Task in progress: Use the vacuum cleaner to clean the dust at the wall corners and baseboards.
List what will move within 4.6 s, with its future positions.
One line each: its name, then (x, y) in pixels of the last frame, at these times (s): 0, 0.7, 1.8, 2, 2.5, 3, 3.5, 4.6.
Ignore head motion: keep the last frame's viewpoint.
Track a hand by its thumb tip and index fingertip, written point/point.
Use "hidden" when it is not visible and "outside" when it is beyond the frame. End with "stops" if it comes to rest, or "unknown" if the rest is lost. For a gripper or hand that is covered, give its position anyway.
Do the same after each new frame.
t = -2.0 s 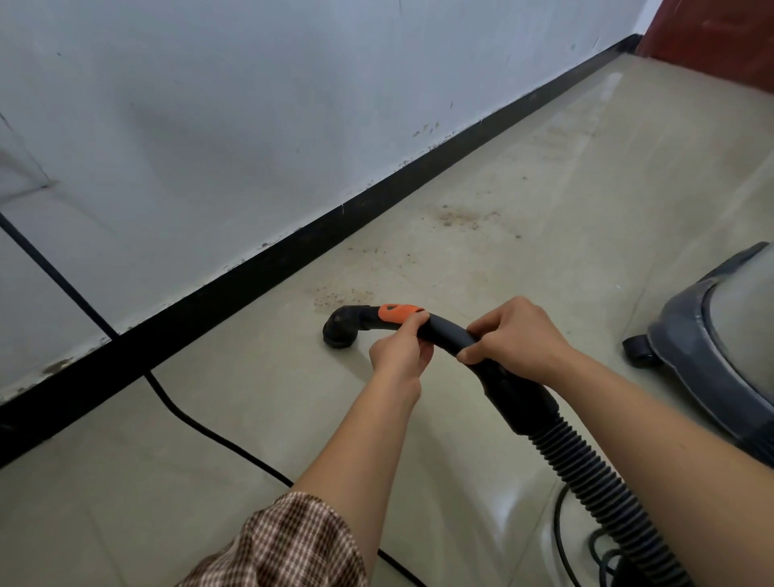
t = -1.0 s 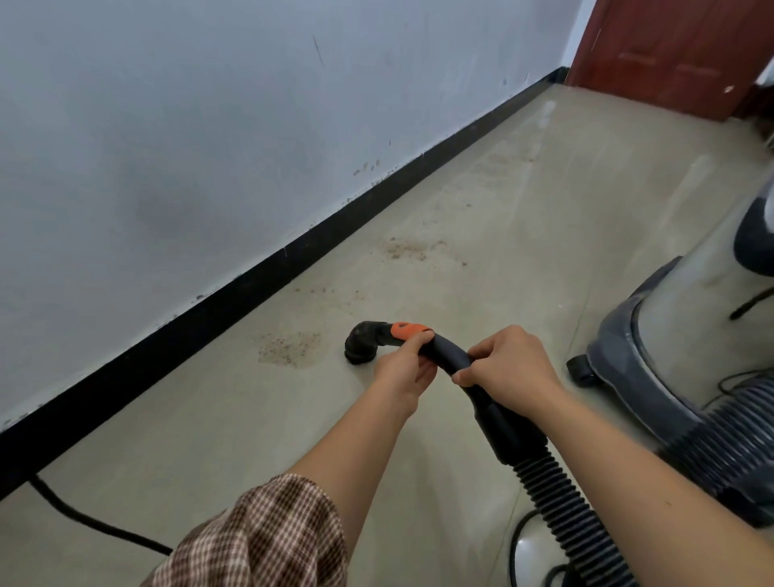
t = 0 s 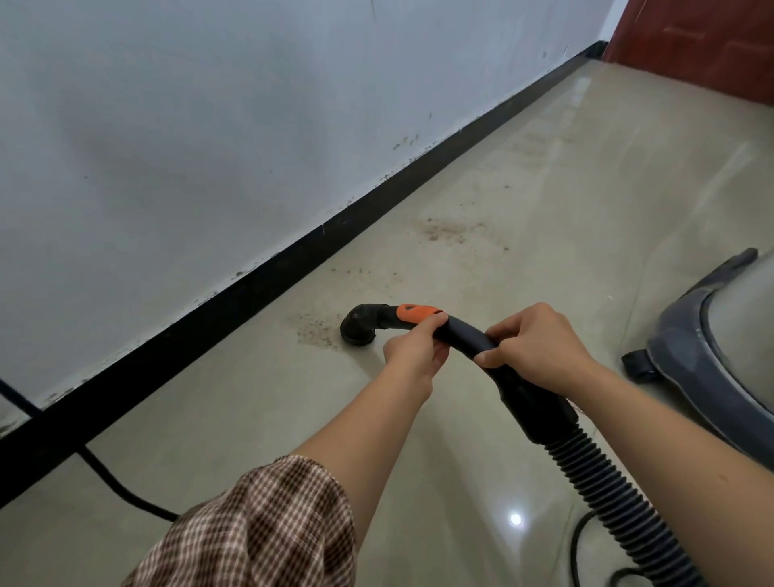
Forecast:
black and orange vacuum hose handle with round brush nozzle: (464, 336) (429, 337) (380, 318) (387, 318) (412, 322) (438, 320) (443, 334) (337, 334)
left hand: (447, 318)/(438, 328) (410, 318)/(402, 326) (365, 299)/(363, 304) (372, 300)/(371, 304) (397, 303)/(392, 309) (423, 301)/(421, 306) (424, 314)/(408, 325) (321, 316)/(322, 320)
right hand: (479, 360)/(476, 352) (443, 358)/(440, 350) (388, 338)/(392, 333) (396, 338)/(402, 335) (422, 343)/(424, 338) (449, 342)/(453, 340) (455, 355)/(457, 350) (348, 355)/(354, 359)

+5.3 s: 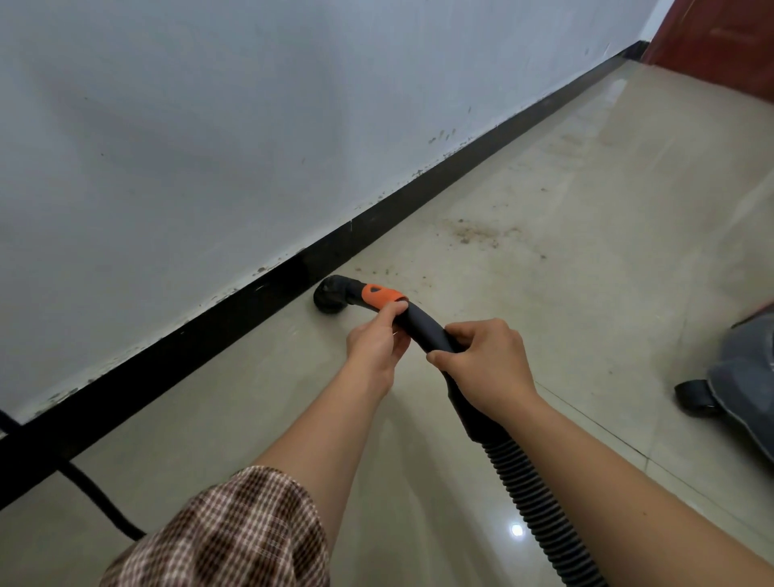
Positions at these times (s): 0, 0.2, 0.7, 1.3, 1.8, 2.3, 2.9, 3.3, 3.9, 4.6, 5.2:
black and orange vacuum hose handle with round brush nozzle: (424, 328) (446, 330) (493, 340) (559, 359) (576, 349) (543, 335) (494, 312) (446, 301) (433, 286) (481, 292) (521, 298)
left hand: (407, 305)/(407, 310) (430, 308)/(429, 313) (474, 315)/(472, 319) (537, 330)/(533, 333) (558, 322)/(552, 324) (522, 311)/(515, 317) (472, 294)/(469, 298) (431, 282)/(427, 286) (419, 269)/(417, 274) (467, 273)/(465, 279) (506, 279)/(504, 284)
right hand: (435, 352)/(444, 362) (458, 355)/(468, 364) (506, 364)/(512, 373) (571, 384)/(580, 394) (587, 374)/(599, 386) (555, 358)/(562, 366) (504, 330)/(519, 340) (454, 317)/(460, 324) (436, 300)/(440, 302) (487, 308)/(492, 314) (528, 314)/(530, 317)

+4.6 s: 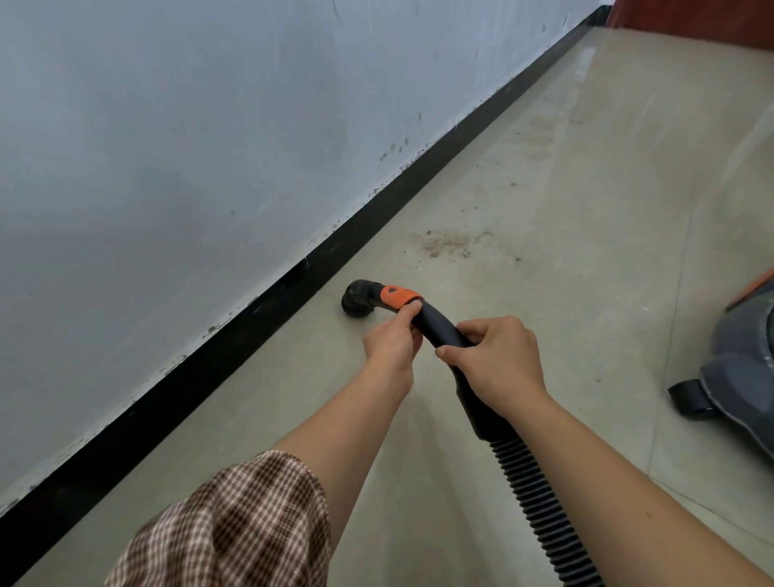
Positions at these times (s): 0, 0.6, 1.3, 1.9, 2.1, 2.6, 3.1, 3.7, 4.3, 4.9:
black and orange vacuum hose handle with round brush nozzle: (437, 327) (479, 329) (476, 341) (435, 336) (452, 334) (515, 338) (484, 315) (423, 308) (482, 315) (602, 388)
left hand: (423, 306)/(420, 313) (464, 306)/(462, 313) (459, 314)/(456, 331) (416, 310)/(414, 325) (435, 309)/(432, 325) (497, 309)/(492, 322) (470, 291)/(466, 301) (409, 287)/(408, 290) (471, 294)/(473, 299) (585, 361)/(589, 364)
right hand: (442, 347)/(448, 353) (486, 349)/(489, 351) (478, 364)/(485, 356) (434, 354)/(441, 355) (457, 355)/(473, 356) (518, 356)/(526, 357) (487, 333)/(490, 336) (422, 322)/(427, 326) (479, 337)/(498, 338) (605, 421)/(628, 418)

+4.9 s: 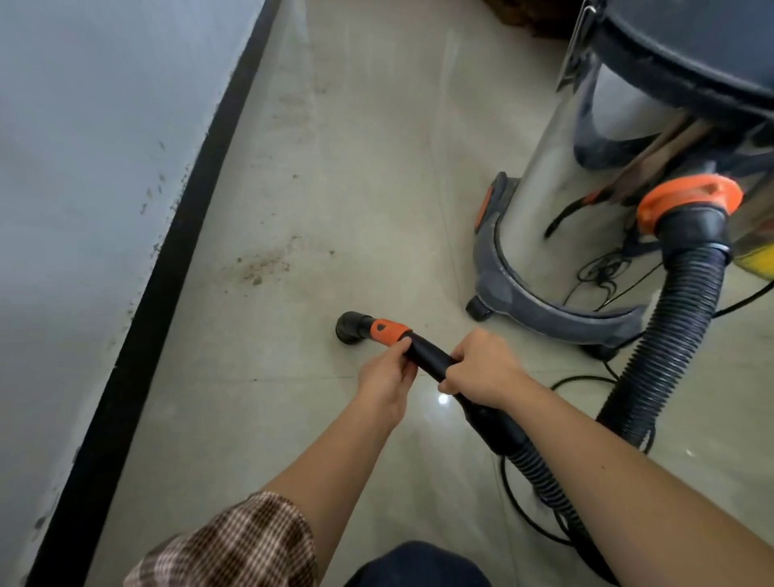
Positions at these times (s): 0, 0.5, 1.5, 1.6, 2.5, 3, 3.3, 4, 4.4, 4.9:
black and orange vacuum hose handle with round brush nozzle: (429, 357) (494, 379) (399, 306) (388, 294) (353, 256) (335, 265) (312, 268) (266, 272) (285, 269) (318, 260)
left hand: (412, 342)/(416, 341) (479, 361)/(480, 364) (382, 294)/(381, 296) (373, 282)/(373, 286) (335, 249)/(333, 258) (317, 259)/(310, 270) (295, 263)/(293, 271) (248, 266)/(252, 272) (268, 261)/(270, 265) (304, 254)/(304, 257)
right hand: (439, 383)/(450, 369) (507, 402)/(520, 387) (410, 318)/(422, 308) (399, 304)/(410, 295) (364, 263)/(373, 263) (346, 276)/(356, 272) (321, 280)/(331, 278) (273, 285)/(283, 282) (290, 283)/(299, 280) (324, 276)/(330, 273)

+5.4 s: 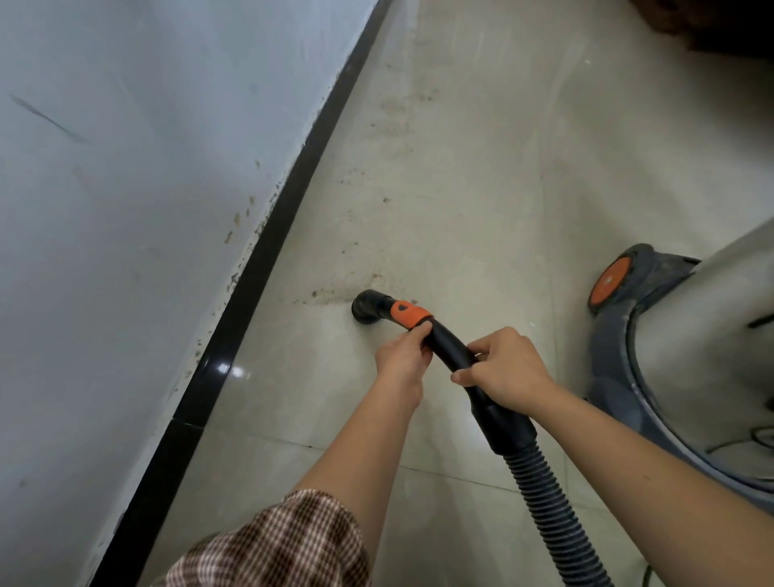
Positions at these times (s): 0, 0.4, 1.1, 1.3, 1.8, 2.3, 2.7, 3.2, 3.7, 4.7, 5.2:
black and orange vacuum hose handle with round brush nozzle: (449, 346) (484, 345) (513, 365) (504, 380) (482, 342) (493, 304) (478, 285) (459, 286) (427, 291) (364, 288) (359, 295)
left hand: (434, 329)/(433, 331) (470, 326)/(469, 329) (495, 344)/(489, 350) (482, 356)/(472, 360) (464, 323)/(463, 325) (475, 287)/(475, 291) (461, 272)/(460, 273) (438, 275)/(435, 278) (407, 278)/(403, 282) (344, 279)/(343, 284) (336, 287)/(336, 292)
right hand: (452, 376)/(459, 372) (485, 373)/(492, 369) (520, 395)/(522, 392) (519, 413)/(517, 406) (488, 370)/(492, 366) (499, 325)/(503, 324) (490, 305)/(496, 306) (473, 306)/(475, 304) (443, 309)/(445, 307) (379, 304)/(375, 299) (376, 312)/(372, 306)

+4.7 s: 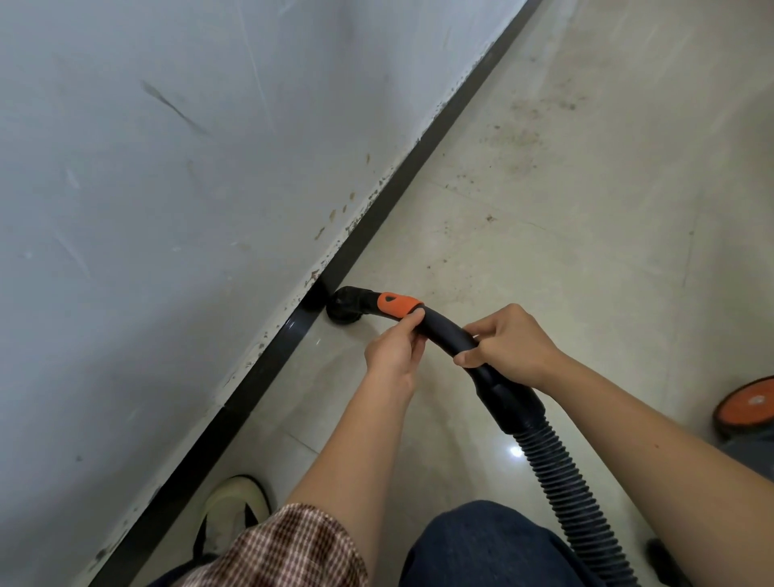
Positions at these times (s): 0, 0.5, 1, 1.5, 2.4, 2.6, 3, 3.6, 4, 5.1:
black and orange vacuum hose handle with round brush nozzle: (447, 334) (439, 341) (480, 327) (534, 329) (615, 342) (618, 337) (591, 319) (531, 297) (494, 294) (472, 270)
left hand: (427, 315)/(423, 318) (417, 322)/(413, 325) (460, 308)/(456, 308) (514, 305)/(507, 306) (599, 317)/(590, 315) (601, 313)/(591, 312) (576, 298)/(566, 299) (517, 277)/(508, 282) (479, 275)/(471, 280) (461, 251)/(454, 253)
right hand: (461, 362)/(457, 353) (454, 370)/(452, 360) (491, 357)/(487, 342) (543, 358)/(538, 342) (621, 373)/(622, 356) (622, 366)/(623, 352) (596, 347)/(594, 334) (541, 325)/(535, 310) (508, 321)/(501, 312) (478, 295)/(474, 283)

